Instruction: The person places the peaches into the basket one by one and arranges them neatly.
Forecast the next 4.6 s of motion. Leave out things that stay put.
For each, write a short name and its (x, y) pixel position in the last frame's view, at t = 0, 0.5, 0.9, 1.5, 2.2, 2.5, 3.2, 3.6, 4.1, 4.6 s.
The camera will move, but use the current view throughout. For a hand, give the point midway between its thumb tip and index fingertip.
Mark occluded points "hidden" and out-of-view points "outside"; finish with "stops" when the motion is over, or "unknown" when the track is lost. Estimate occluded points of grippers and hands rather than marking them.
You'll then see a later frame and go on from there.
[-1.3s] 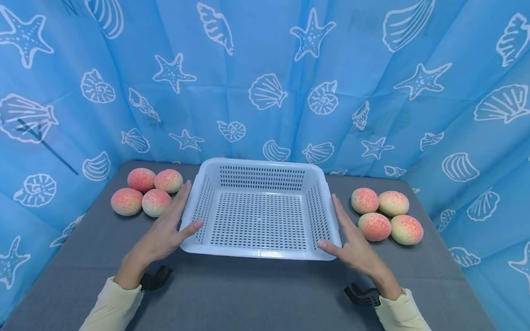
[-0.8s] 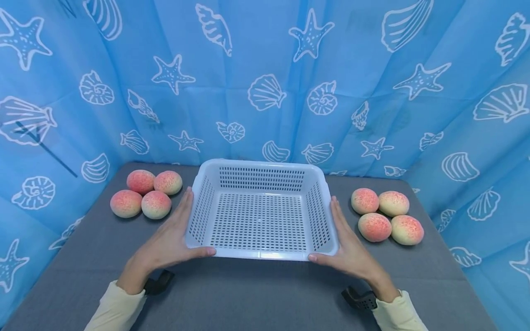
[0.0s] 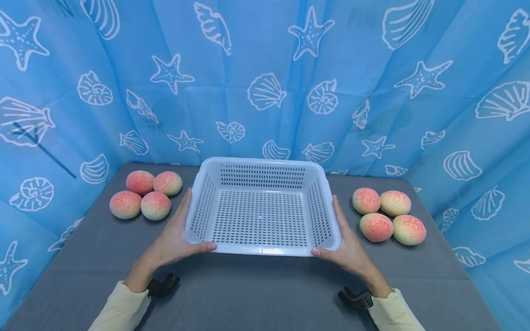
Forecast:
pink and yellow peach: (409, 230) (409, 230) (409, 230) (408, 229) (409, 229) (410, 229) (420, 220) (418, 217) (416, 205) (403, 178)
right hand: (329, 223) (381, 204) (428, 211) (420, 225) (415, 229) (417, 229) (427, 219) (426, 216) (422, 205) (406, 179)

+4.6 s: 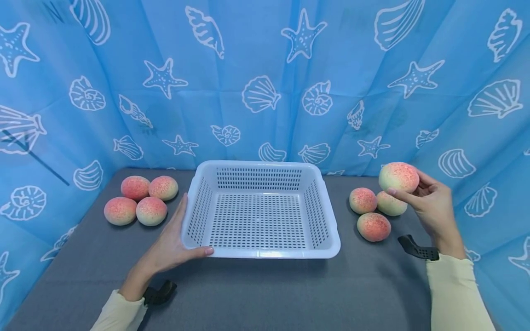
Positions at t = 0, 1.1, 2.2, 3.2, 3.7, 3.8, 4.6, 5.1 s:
pink and yellow peach: (398, 178) (296, 150) (227, 171) (219, 188) (219, 192) stops
right hand: (402, 179) (298, 151) (228, 172) (219, 189) (219, 194) (219, 196) (228, 197) (225, 195)

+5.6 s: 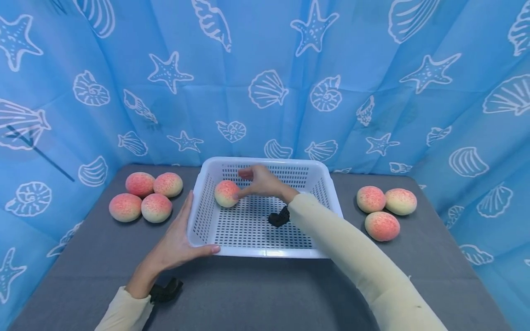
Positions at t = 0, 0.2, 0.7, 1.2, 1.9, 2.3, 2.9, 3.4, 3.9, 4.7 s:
right hand: (241, 185) (247, 181) (271, 175) (312, 191) (345, 197) (393, 185) (401, 201) (402, 215) (395, 221) (392, 226)

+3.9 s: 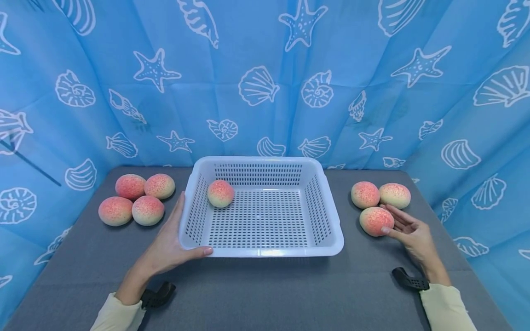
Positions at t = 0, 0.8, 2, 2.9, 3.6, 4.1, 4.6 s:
reddish pink peach: (377, 222) (377, 221) (392, 202) (384, 185) (335, 149) (294, 142) (263, 146)
right hand: (389, 216) (386, 221) (401, 203) (392, 184) (342, 148) (300, 141) (267, 145)

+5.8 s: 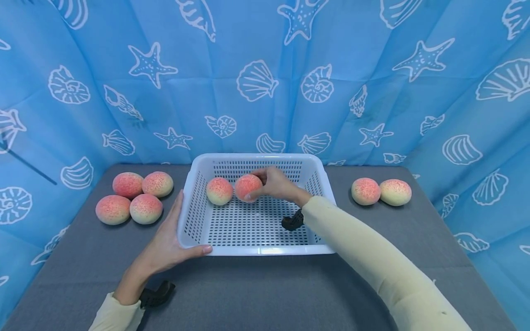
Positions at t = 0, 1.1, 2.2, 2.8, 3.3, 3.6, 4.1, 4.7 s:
right hand: (251, 188) (250, 193) (265, 164) (307, 166) (338, 182) (355, 175) (383, 170) (383, 175)

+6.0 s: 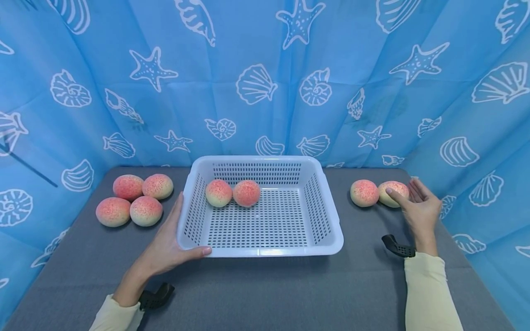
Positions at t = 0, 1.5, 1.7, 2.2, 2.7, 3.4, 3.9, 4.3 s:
pale yellow and pink peach: (393, 194) (399, 190) (402, 186) (409, 173) (414, 163) (381, 162) (350, 167) (343, 168)
right hand: (410, 183) (409, 188) (412, 185) (417, 173) (422, 163) (390, 162) (361, 168) (353, 168)

